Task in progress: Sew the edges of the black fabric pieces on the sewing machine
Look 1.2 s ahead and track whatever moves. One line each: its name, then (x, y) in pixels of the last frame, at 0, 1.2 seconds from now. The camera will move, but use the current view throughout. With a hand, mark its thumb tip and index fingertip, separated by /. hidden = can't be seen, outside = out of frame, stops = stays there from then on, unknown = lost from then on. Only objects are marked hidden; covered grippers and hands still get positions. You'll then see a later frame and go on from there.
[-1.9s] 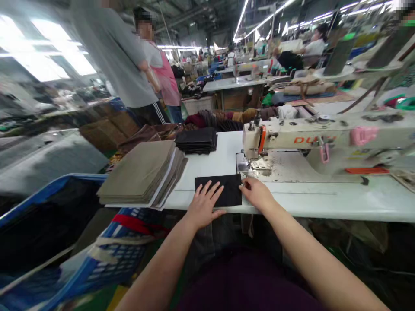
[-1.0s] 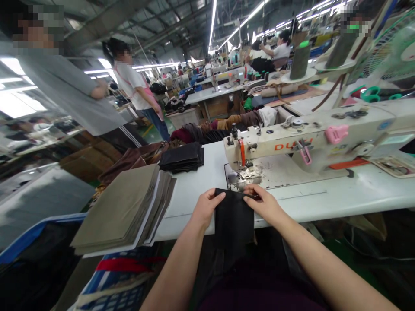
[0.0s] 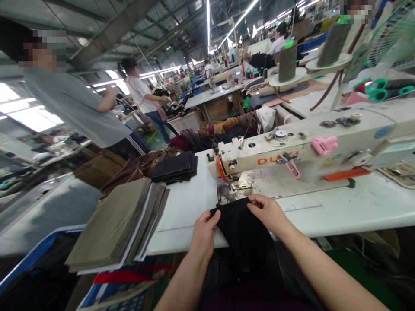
black folded fabric piece: (244, 232) (221, 227)
left hand: (221, 212)/(221, 212) (198, 212)/(199, 214)
right hand: (248, 205)/(246, 206) (241, 214)/(243, 215)

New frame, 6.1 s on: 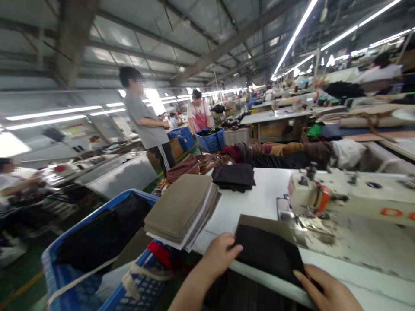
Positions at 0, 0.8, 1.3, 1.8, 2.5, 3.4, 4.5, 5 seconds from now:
black fabric piece with olive backing: (267, 248) (272, 249) (268, 241) (266, 240) (265, 238) (270, 235) (272, 225) (273, 225)
left hand: (241, 246)/(237, 252) (279, 236)/(276, 237) (276, 226)/(274, 229) (276, 225)/(273, 227) (276, 225)/(276, 225) (295, 246)/(305, 238) (301, 240)/(297, 235) (300, 246)/(295, 242)

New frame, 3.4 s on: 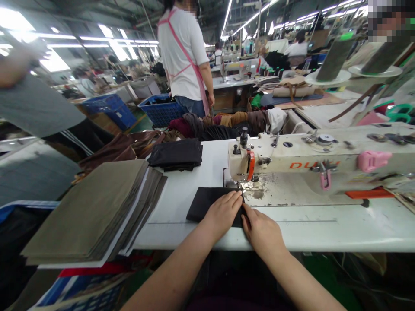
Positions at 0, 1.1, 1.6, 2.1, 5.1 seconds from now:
black fabric piece with olive backing: (215, 206) (218, 196) (218, 196) (217, 198) (202, 195)
left hand: (236, 208)/(243, 198) (240, 202)/(238, 198) (239, 206)/(236, 204) (238, 228)/(244, 216) (204, 198)/(206, 192)

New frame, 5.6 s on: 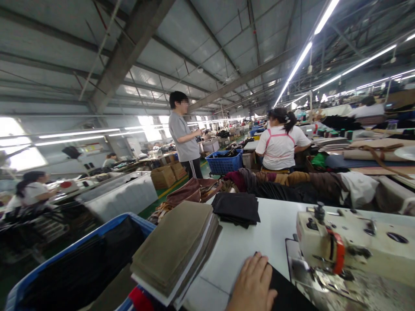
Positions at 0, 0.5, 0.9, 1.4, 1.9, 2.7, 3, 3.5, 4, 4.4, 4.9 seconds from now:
black fabric piece with olive backing: (279, 292) outside (287, 310) (287, 306) (281, 309) (284, 303) (285, 302) (285, 299) (285, 298) (285, 297) (286, 285)
left hand: (278, 295)/(273, 267) (276, 308)/(263, 268) (281, 302)/(263, 265) (278, 302)/(264, 266) (298, 308)/(305, 289) outside/(324, 293) (318, 310)/(324, 293) (317, 306)/(323, 289) (314, 305)/(323, 290) (312, 302)/(322, 288) outside

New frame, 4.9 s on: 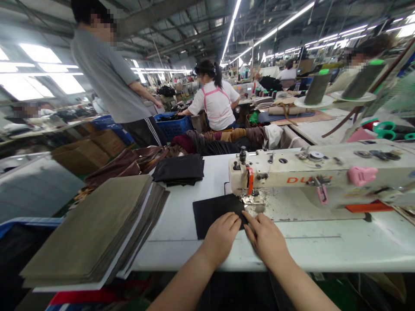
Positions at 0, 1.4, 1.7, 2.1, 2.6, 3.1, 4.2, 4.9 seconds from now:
black fabric piece with olive backing: (220, 215) (218, 191) (219, 190) (219, 201) (179, 167) stops
black fabric piece with olive backing: (89, 226) (89, 226) (89, 226) (89, 226) (89, 226) (91, 222) (147, 247) (207, 242)
left hand: (237, 228)/(242, 220) (232, 206)/(240, 203) (222, 184)/(226, 178) (215, 186)/(215, 188) (176, 171)/(173, 173) (124, 220)/(118, 217) (175, 237)/(175, 238) (184, 287)/(196, 247)
right hand: (247, 225)/(244, 211) (249, 225)/(246, 213) (249, 224)/(246, 212) (249, 225)/(247, 212) (249, 225)/(246, 212) (249, 227)/(246, 213) (200, 238)/(179, 226) (241, 244)/(238, 243)

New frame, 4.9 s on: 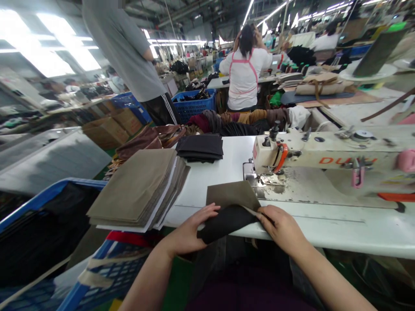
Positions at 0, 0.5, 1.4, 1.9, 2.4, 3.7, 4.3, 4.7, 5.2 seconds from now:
black fabric piece with olive backing: (230, 210) (231, 203) (231, 200) (229, 199) (235, 195) (237, 190) (239, 178) (238, 169) (236, 165)
left hand: (210, 241)/(220, 213) (208, 202)/(209, 198) (241, 186)/(237, 187) (242, 187)/(241, 184) (253, 201)/(259, 192) (255, 197)/(262, 190) (252, 202)/(260, 195) (249, 191)/(258, 185) (250, 184)/(257, 179)
right hand: (261, 216)/(256, 215) (257, 213)/(259, 219) (257, 210)/(255, 195) (256, 209)/(252, 197) (263, 210)/(261, 197) (266, 206)/(263, 195) (265, 202)/(262, 192) (265, 200)/(262, 186) (266, 200)/(263, 186)

